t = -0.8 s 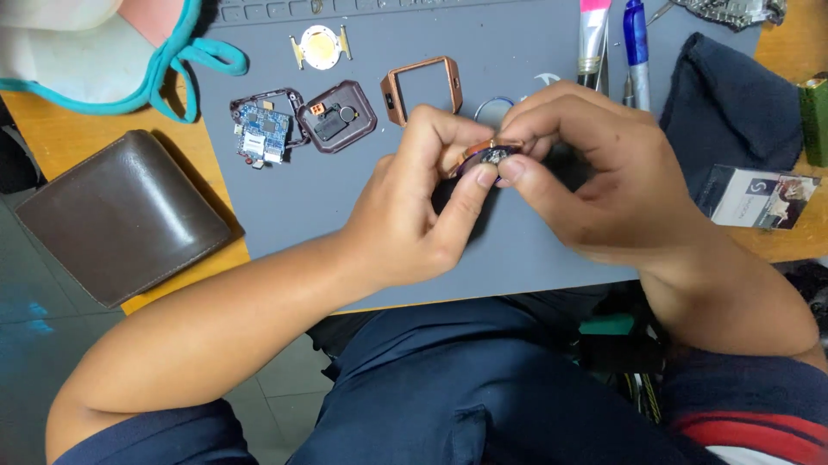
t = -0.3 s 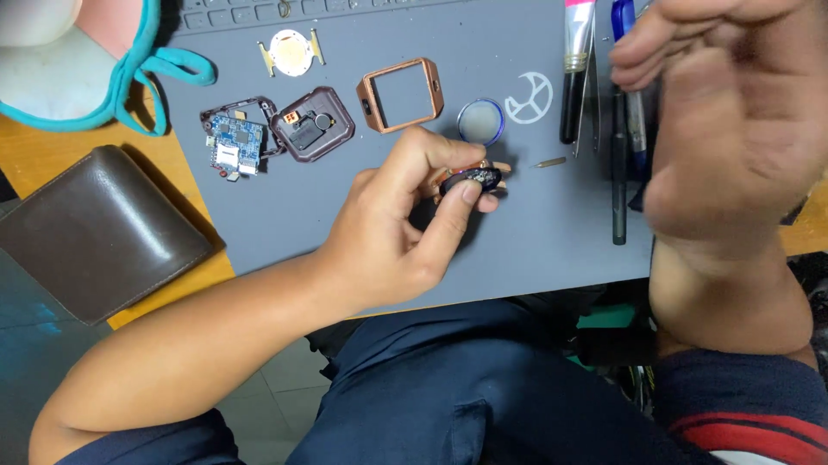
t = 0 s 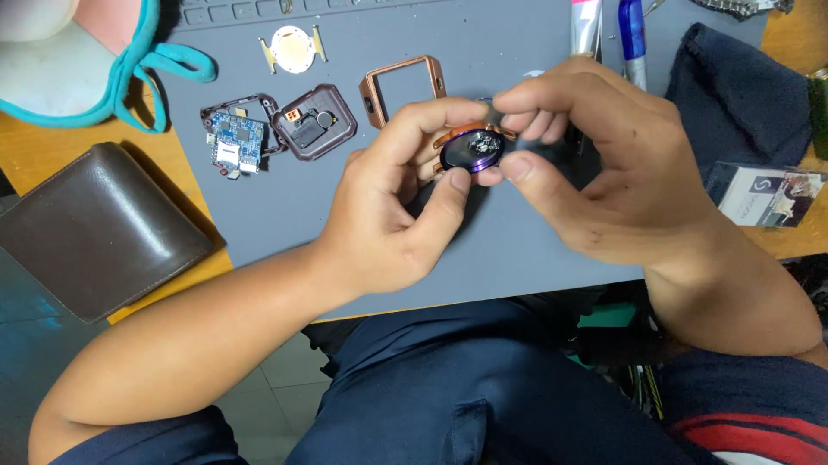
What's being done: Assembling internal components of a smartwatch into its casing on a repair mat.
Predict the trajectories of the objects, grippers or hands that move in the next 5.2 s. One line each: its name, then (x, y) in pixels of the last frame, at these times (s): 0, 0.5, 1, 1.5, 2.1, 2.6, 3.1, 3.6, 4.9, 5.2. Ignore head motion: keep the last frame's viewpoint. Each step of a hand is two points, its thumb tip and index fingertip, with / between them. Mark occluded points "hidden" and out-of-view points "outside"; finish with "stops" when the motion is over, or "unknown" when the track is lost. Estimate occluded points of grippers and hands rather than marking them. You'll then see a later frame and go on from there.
round copper and purple watch case: (471, 149) (468, 148) (462, 119) (481, 131) (473, 142) (469, 158) (473, 164) (476, 163) (467, 162) (473, 172)
white plastic spoked spacer: (536, 96) (536, 96) (512, 141) (482, 140) (476, 145) (473, 166) (474, 173) (479, 167) hidden hidden
left hand: (466, 169)/(478, 121) (466, 164)/(471, 126) (445, 139)/(473, 76) (456, 149)/(493, 82) (467, 157)/(493, 103) (457, 164)/(492, 127) (458, 176)/(499, 139) (475, 177)/(495, 129) (462, 180)/(490, 127) (465, 195)/(476, 153)
right hand: (522, 135)/(512, 96) (538, 113)/(550, 64) (524, 136)/(566, 109) (505, 128)/(519, 115) (494, 125)/(503, 118) (504, 141)/(510, 118) (498, 148)/(486, 131) (504, 157)/(504, 111) (488, 161)/(498, 130) (502, 167)/(508, 149)

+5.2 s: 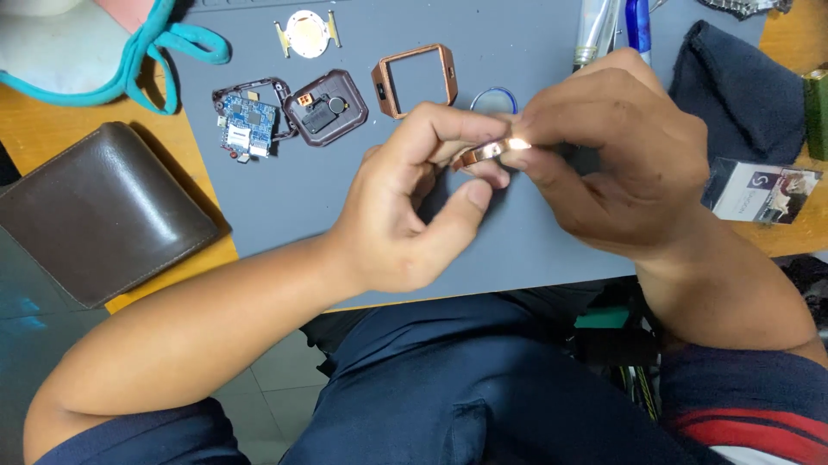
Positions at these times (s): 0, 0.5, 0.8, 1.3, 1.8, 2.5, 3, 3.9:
round copper and purple watch case: (488, 152) (504, 163) (494, 138) (512, 131) (511, 128) (449, 106) (449, 112) (488, 137)
white plastic spoked spacer: hidden hidden hidden hidden hidden (452, 101) (452, 109) (491, 134)
round blue-rimmed watch back cover: (493, 105) (493, 105) (493, 105) (493, 105) (493, 105) (493, 105) (531, 91) (509, 119)
left hand: (480, 176)/(491, 134) (490, 165)/(523, 121) (490, 153)/(488, 119) (471, 141)/(492, 113) (480, 148)/(492, 112) (414, 95)/(460, 48) (411, 100)/(462, 57) (462, 130)/(502, 74)
right hand: (517, 147)/(523, 130) (531, 155)/(556, 126) (542, 115)/(532, 99) (525, 136)/(522, 118) (523, 131)/(527, 132) (531, 99)/(524, 66) (538, 90)/(556, 96) (535, 109)/(523, 115)

